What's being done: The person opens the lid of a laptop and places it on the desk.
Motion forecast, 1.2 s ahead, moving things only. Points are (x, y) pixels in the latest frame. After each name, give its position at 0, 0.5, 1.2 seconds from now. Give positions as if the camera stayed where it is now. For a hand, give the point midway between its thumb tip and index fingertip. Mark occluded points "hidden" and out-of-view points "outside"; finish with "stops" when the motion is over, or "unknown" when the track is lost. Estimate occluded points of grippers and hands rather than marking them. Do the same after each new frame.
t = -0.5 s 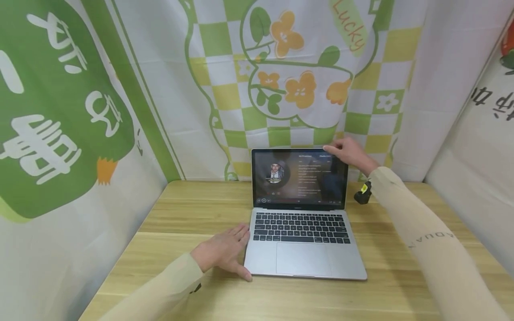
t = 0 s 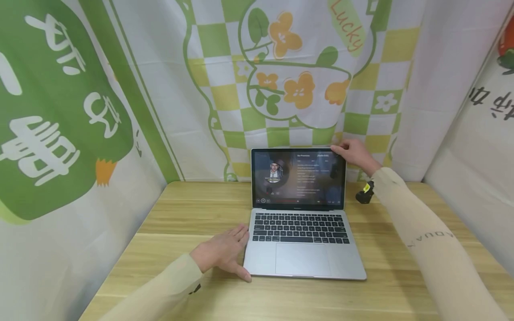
right hand: (327, 151) (329, 150) (338, 159)

